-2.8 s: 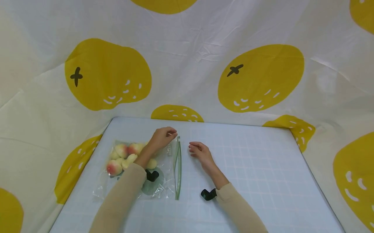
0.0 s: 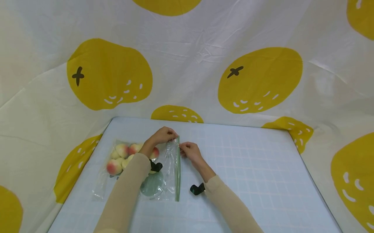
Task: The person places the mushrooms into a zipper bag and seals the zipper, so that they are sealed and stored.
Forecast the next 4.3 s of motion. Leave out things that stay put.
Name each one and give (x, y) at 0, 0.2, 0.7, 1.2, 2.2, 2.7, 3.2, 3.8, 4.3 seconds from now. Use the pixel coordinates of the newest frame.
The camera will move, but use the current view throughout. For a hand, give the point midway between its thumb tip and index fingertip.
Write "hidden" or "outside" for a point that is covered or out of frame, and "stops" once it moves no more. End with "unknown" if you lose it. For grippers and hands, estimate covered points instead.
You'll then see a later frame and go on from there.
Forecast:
right hand: (178, 146) (178, 148) (178, 152) (179, 156) (178, 166) (178, 173) (178, 184) (178, 195) (178, 200)

